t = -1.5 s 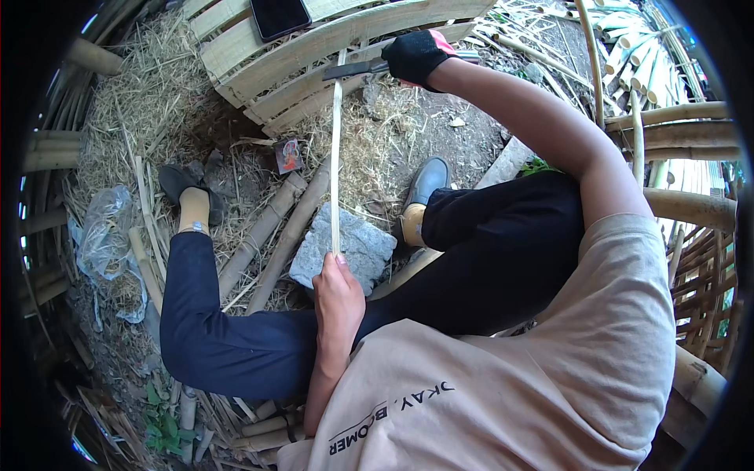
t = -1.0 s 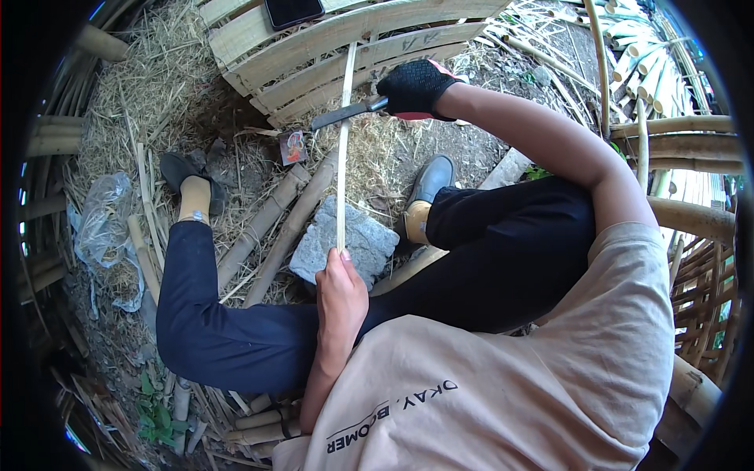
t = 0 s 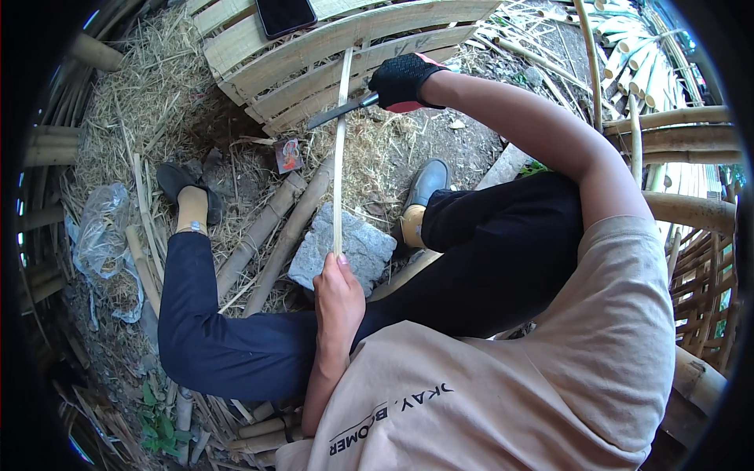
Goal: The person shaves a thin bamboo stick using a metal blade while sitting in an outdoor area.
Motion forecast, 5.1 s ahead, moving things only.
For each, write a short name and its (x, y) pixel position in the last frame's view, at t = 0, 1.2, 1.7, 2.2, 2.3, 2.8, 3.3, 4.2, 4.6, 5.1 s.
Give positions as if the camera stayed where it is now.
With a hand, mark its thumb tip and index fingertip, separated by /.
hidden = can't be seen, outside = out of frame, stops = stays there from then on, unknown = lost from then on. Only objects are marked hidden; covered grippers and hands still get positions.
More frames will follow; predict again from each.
thin bamboo stick: (337, 206) (341, 205) (341, 203) (358, 171) (356, 154) (355, 169) (352, 170) (365, 163) (363, 159) (348, 177)
metal blade knife: (353, 106) (361, 91) (385, 103) (378, 164) (372, 168) (371, 165) (367, 162) (371, 180) (371, 177) (361, 164)
left hand: (344, 255)/(344, 261) (346, 253)/(347, 260) (341, 240)/(351, 258) (352, 199)/(356, 219) (351, 198)/(356, 218) (351, 210)/(358, 234) (349, 210)/(356, 234) (356, 216)/(360, 238) (357, 214)/(362, 237) (345, 211)/(351, 233)
right hand: (389, 95)/(384, 95) (394, 80)/(392, 78) (412, 107)/(415, 98) (401, 170)/(408, 157) (398, 171)/(402, 161) (390, 163)/(393, 159) (393, 155)/(392, 151) (396, 177)/(395, 168) (397, 169)/(394, 162) (381, 151)/(380, 143)

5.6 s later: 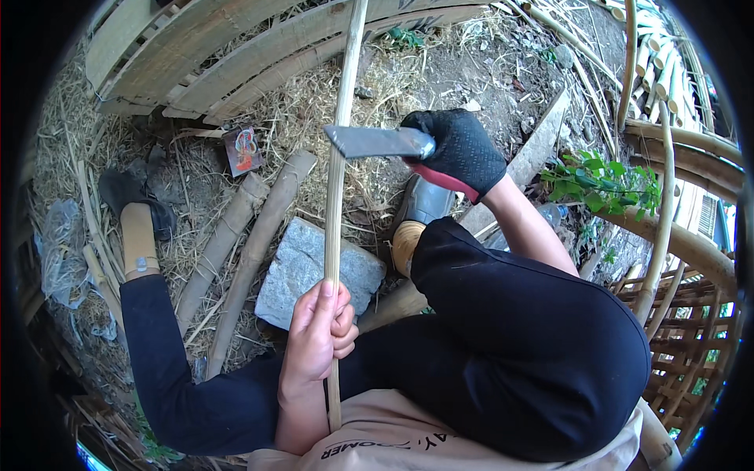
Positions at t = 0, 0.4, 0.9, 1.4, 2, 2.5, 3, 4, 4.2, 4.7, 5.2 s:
thin bamboo stick: (333, 206) (344, 206) (339, 206) (346, 214) (344, 213) (346, 212) (343, 206) (344, 210) (347, 208) (349, 200) (334, 203)
metal blade knife: (389, 142) (372, 113) (378, 143) (364, 182) (395, 98) (373, 146) (377, 137) (359, 147) (367, 130) (393, 83) (450, 29)
left hand: (326, 276)/(334, 311) (333, 280)/(343, 314) (330, 278)/(338, 313) (338, 277)/(348, 310) (335, 280)/(343, 315) (343, 287)/(349, 308) (342, 286)/(349, 308) (345, 290)/(349, 310) (346, 287)/(351, 308) (346, 289)/(350, 310) (332, 294)/(340, 316)
right hand: (401, 159)/(402, 138) (399, 127)/(399, 116) (403, 157)/(405, 140) (406, 174)/(404, 158) (420, 118)/(422, 103) (415, 148)/(416, 138) (410, 140)/(413, 132) (405, 155)/(404, 144) (413, 141)/(413, 132) (428, 94)/(427, 84) (468, 51)/(475, 43)

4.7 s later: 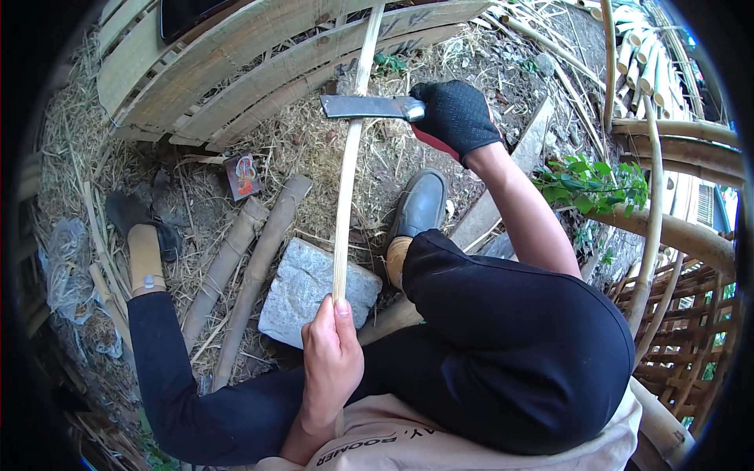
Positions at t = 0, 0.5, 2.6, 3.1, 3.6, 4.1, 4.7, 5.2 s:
metal blade knife: (381, 107) (431, 51) (371, 152) (372, 129) (375, 103) (448, 132) (385, 132) (385, 126)
left hand: (343, 299)/(348, 320) (331, 305)/(339, 326) (338, 289)/(351, 317) (333, 287)/(347, 313) (330, 293)/(345, 321) (328, 296)/(340, 323) (344, 298)/(353, 327) (343, 300)/(356, 325)
right hand: (413, 116)/(413, 106) (449, 71)/(455, 63) (406, 158)/(407, 150) (407, 127)/(408, 119) (417, 91)/(421, 84) (467, 139)/(468, 123) (424, 134)/(424, 125) (422, 122)/(421, 117)

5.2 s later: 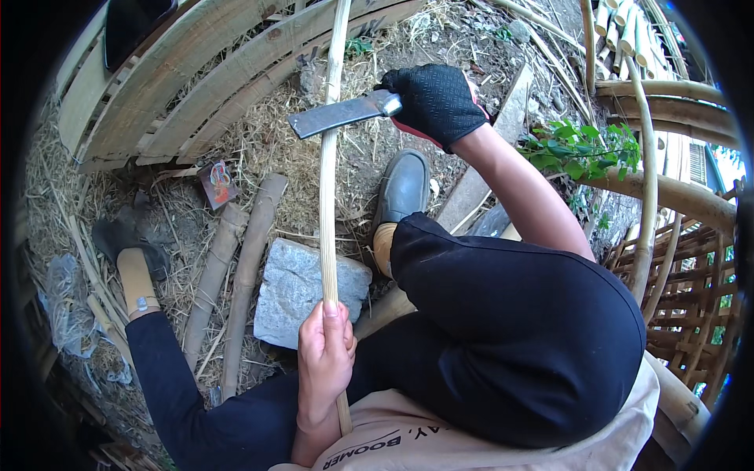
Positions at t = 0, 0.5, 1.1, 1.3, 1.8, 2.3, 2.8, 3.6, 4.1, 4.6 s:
thin bamboo stick: (328, 214) (319, 216) (329, 212) (327, 212) (327, 210) (357, 216) (331, 215) (337, 215) (327, 214) (330, 217)
metal blade knife: (355, 111) (469, 76) (357, 116) (356, 115) (356, 109) (406, 92) (514, 65) (488, 45) (421, 121) (418, 129)
left hand: (329, 299)/(346, 323) (321, 299)/(337, 325) (330, 297)/(346, 325) (330, 298)/(345, 326) (328, 295)/(342, 322) (347, 301)/(358, 330) (332, 304)/(350, 326) (342, 307)/(364, 311) (326, 304)/(351, 304) (308, 243)/(323, 244)
right hand: (393, 102)/(392, 97) (471, 93)/(480, 87) (394, 126)/(396, 118) (392, 122)/(392, 113) (382, 106)/(380, 98) (427, 92)/(424, 78) (500, 87)/(507, 88) (471, 79)/(485, 80) (434, 141)/(445, 132) (427, 148)/(437, 135)

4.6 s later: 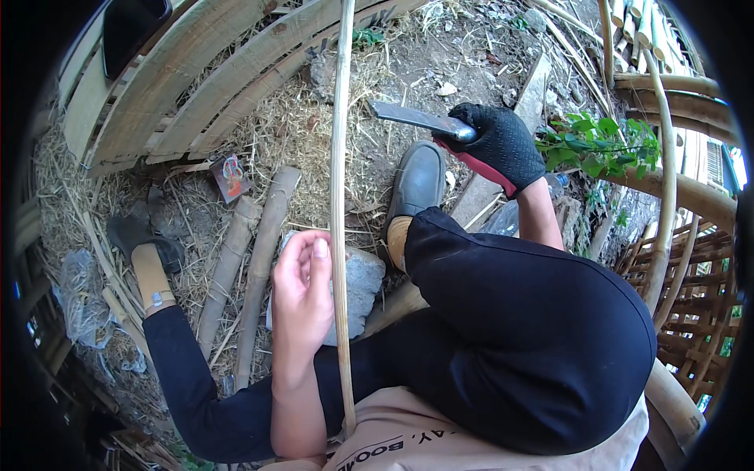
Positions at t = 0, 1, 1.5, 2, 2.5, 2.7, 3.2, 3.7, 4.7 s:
thin bamboo stick: (337, 214) (339, 202) (340, 203) (310, 217) (310, 238) (320, 257) (326, 257) (328, 259) (331, 262)
metal blade knife: (428, 121) (417, 135) (415, 137) (394, 155) (372, 170) (383, 149) (353, 205) (341, 211) (339, 188)
left hand: (314, 241)/(330, 241) (333, 173)/(346, 183) (338, 230)/(344, 241) (296, 233)/(329, 248) (310, 244)/(323, 252) (320, 259)/(331, 267) (322, 256)/(331, 264) stops
right hand: (436, 141)/(448, 127) (434, 152)/(442, 133) (431, 156)/(437, 135) (418, 170)/(419, 147) (373, 200)/(384, 193) (390, 194)/(385, 209) (378, 214)/(380, 199) (372, 209)/(374, 196) (375, 182)/(373, 177)

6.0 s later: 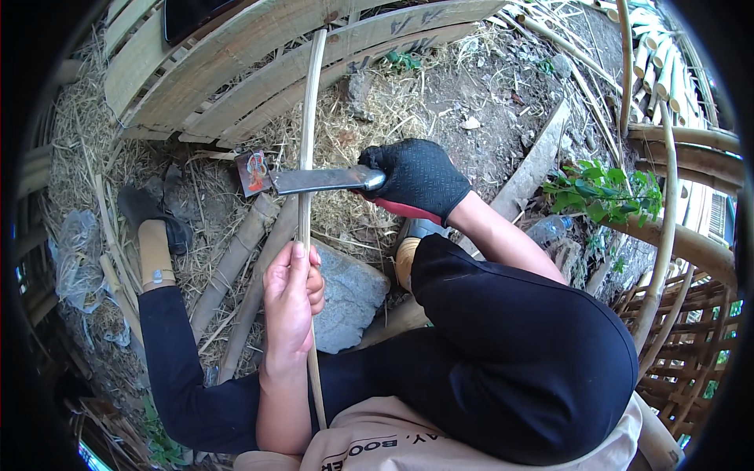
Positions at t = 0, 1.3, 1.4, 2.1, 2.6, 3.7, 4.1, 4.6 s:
thin bamboo stick: (304, 230) (384, 255) (449, 270) (361, 238) (338, 236) (344, 244) (361, 248) (363, 254)
metal blade knife: (337, 179) (446, 105) (464, 76) (390, 196) (364, 187) (363, 192) (456, 94) (382, 204)
left hand: (297, 243)/(313, 262) (373, 315)/(378, 339) (402, 338)/(403, 360) (351, 295)/(359, 317) (332, 296)/(345, 320) (333, 297)/(346, 322) (351, 302)/(361, 325) (351, 303)/(360, 326)
right hand: (365, 186)/(372, 175) (445, 124)/(448, 122) (470, 101)/(482, 104) (414, 198)/(413, 184) (399, 168)/(397, 160) (400, 180)/(399, 170) (451, 123)/(460, 120) (413, 203)/(415, 193)

